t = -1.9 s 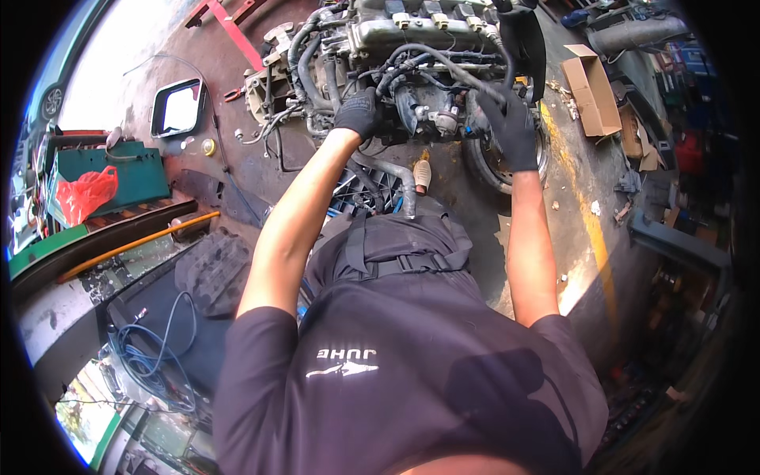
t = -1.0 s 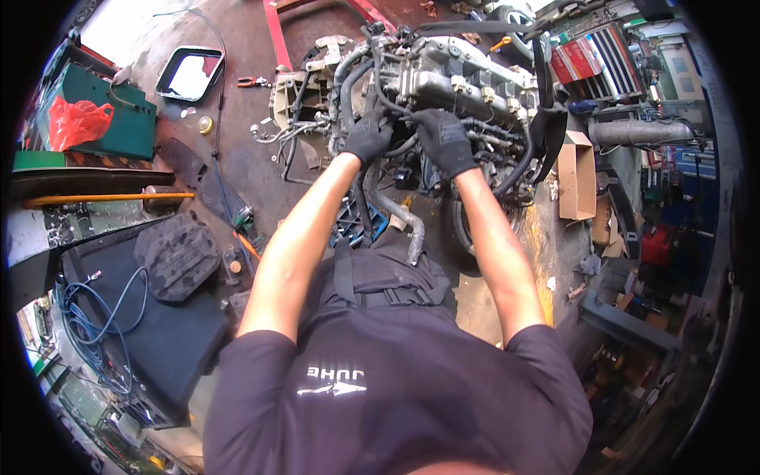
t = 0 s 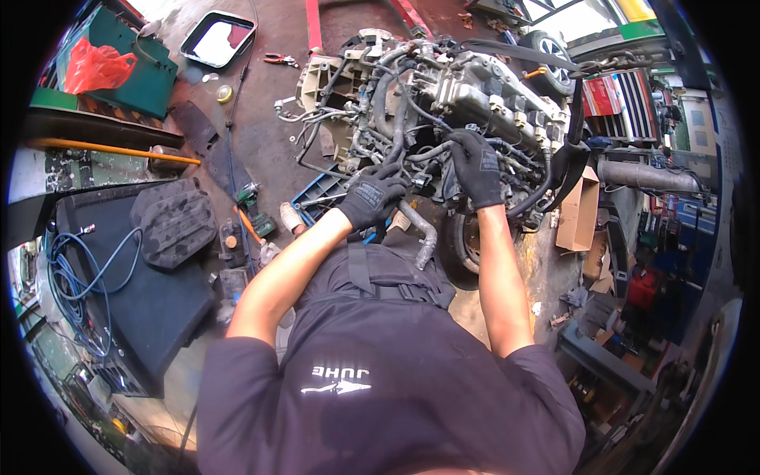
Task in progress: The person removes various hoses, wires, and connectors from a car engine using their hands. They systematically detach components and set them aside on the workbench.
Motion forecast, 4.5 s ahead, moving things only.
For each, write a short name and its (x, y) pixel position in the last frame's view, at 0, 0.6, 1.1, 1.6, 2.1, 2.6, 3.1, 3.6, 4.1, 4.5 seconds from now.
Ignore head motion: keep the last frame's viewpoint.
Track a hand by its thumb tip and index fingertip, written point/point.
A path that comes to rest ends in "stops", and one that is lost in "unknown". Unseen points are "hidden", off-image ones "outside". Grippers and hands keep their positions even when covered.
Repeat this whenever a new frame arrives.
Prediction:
left hand: (395, 201)/(404, 193) (392, 214)/(413, 198) (363, 221)/(385, 196) (195, 236)/(195, 231) (192, 205)/(196, 197) (184, 101)/(190, 97) (231, 53)/(239, 53) (255, 28)/(263, 31) (271, 22)/(278, 26) (294, 13)/(300, 18)
right hand: (455, 145)/(454, 138) (450, 161)/(451, 156) (465, 165)/(465, 157) (473, 169)/(472, 166) (476, 164)/(479, 159) (441, 143)/(448, 148) (463, 180)/(463, 167) (439, 143)/(443, 136) (306, 149)/(306, 145) (373, 177)/(382, 196)

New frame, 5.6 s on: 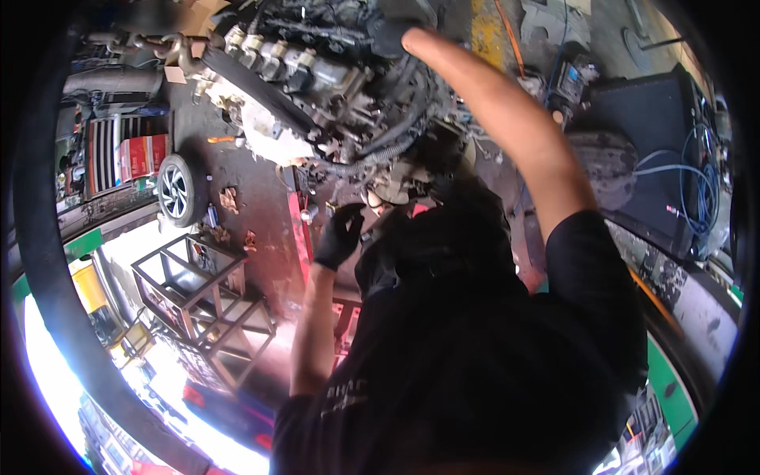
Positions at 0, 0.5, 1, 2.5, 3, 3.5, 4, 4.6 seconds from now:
thin black wiring harness branch: hidden (376, 113) (362, 110) (388, 87) (374, 120) (393, 87) stops
bent grey rubber hose: outside outside outside outside (397, 5) (398, 11) (373, 9) (391, 103)
thick wiring loom with connectors: (401, 128) (401, 128) (401, 128) (401, 128) (401, 128) (401, 128) (409, 124) (425, 52)
left hand: (360, 217)/(363, 206) (392, 141)/(389, 123) (365, 150)/(369, 144) (411, 122)/(409, 107) (391, 149)/(395, 135) (376, 135)/(377, 114) (421, 49)/(404, 42) (438, 77)/(443, 61)
right hand: (376, 46)/(379, 37) (364, 103)/(359, 80) (392, 77)/(389, 69) (339, 57)/(343, 41) (407, 41)/(403, 41) (414, 73)/(406, 74) (418, 76)/(415, 70) (429, 45)/(411, 34)

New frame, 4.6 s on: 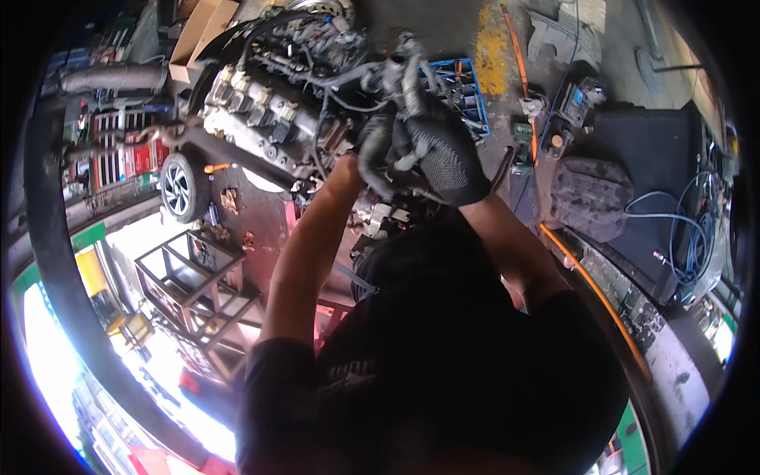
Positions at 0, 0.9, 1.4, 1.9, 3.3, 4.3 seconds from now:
thin black wiring harness branch: (319, 131) (319, 131) (319, 131) (319, 131) (319, 131) (373, 161)
bent grey rubber hose: (373, 160) (422, 27) stops
thick wiring loom with connectors: (416, 101) (426, 193) (431, 200) (425, 216) (410, 213) (392, 211)
left hand: (422, 137)/(430, 118) (410, 214)/(410, 193) (427, 225)/(425, 206) (432, 223)/(434, 212) (415, 214)/(421, 201) (380, 193)/(377, 186)
right hand: (406, 122)/(392, 101) (434, 87)/(469, 62) (343, 79)/(324, 59) (365, 107)/(358, 82) (355, 93)/(364, 71) (356, 136)/(349, 139)

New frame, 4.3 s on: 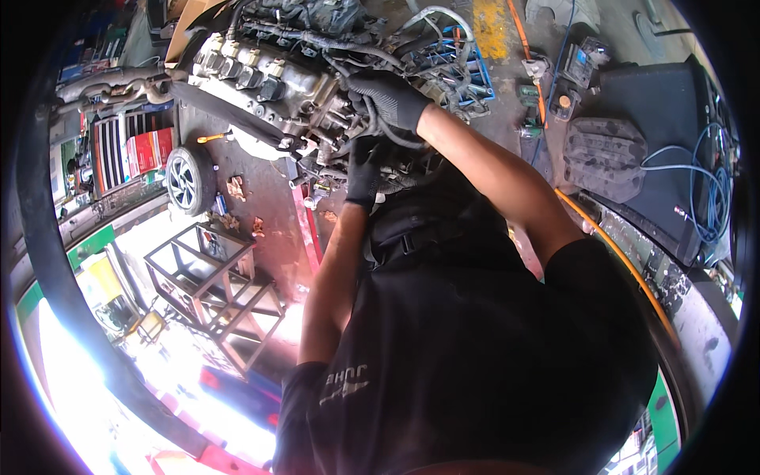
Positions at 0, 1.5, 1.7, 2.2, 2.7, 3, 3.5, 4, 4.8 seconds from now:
thin black wiring harness branch: (370, 109) (379, 80) (378, 80) (381, 76) (382, 72) (381, 74) (385, 75) (368, 112) (364, 112)
left hand: (383, 148)/(378, 142) (315, 158)/(305, 159) (321, 159)/(317, 157) (315, 157)/(313, 158) (313, 154)/(310, 154) (315, 154)/(314, 152) (314, 159)/(300, 149) (312, 155)/(304, 149) (315, 156)/(304, 144)
right hand: (350, 83)/(344, 89) (339, 165)/(332, 162) (345, 165)/(337, 161) (354, 161)/(345, 157) (343, 132)/(345, 131) (323, 158)/(317, 149) (314, 159)/(316, 153) (305, 94)/(300, 87) (320, 113)/(315, 109)

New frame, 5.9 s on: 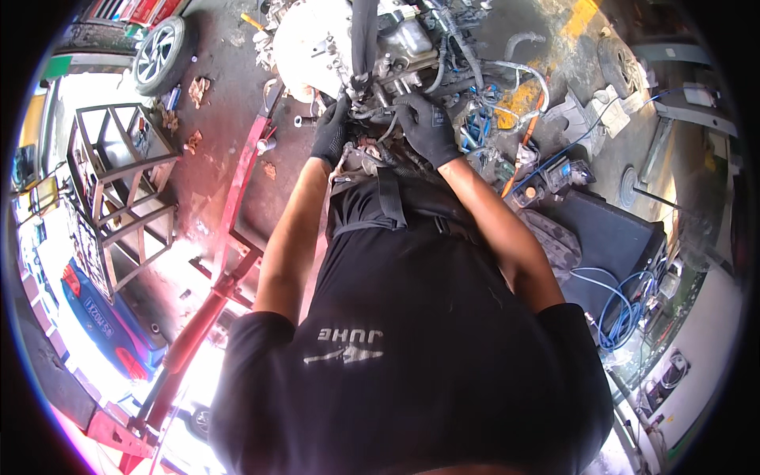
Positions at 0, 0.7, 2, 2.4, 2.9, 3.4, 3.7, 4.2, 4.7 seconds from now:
thin black wiring harness branch: (435, 83) (427, 76) (424, 74) (426, 68) (425, 74) (416, 77) stops
left hand: (341, 99)/(355, 103) (340, 97)/(340, 83) (350, 101)/(358, 80) (350, 98)/(356, 79) (354, 104)/(357, 97) (343, 108)/(347, 91) (344, 112)/(348, 89) (364, 141)/(366, 123) (380, 132)/(385, 125)
right hand: (400, 105)/(399, 99) (359, 96)/(356, 105) (355, 89)/(350, 97) (354, 92)/(353, 91) (365, 123)/(367, 117) (367, 108)/(360, 104) (384, 109)/(375, 113) (394, 133)/(385, 121) (395, 117)/(390, 115)

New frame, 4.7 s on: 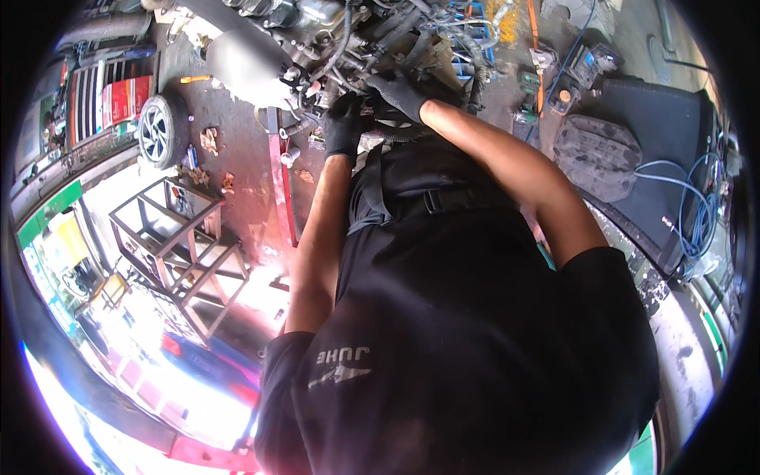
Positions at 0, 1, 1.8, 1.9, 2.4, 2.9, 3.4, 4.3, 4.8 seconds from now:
left hand: (358, 105)/(361, 96) (339, 98)/(334, 86) (340, 96)/(329, 88) (339, 97)/(328, 90) (339, 97)/(330, 88) (337, 100)/(320, 86) (348, 102)/(332, 88) (340, 103)/(333, 90) (339, 105)/(330, 89)
right hand: (364, 84)/(360, 85) (360, 86)/(354, 87) (362, 84)/(361, 87) (362, 89)/(360, 90) (356, 83)/(349, 89) (355, 81)/(353, 96) (357, 80)/(360, 96) (357, 89)/(357, 96) (346, 97)/(350, 85)

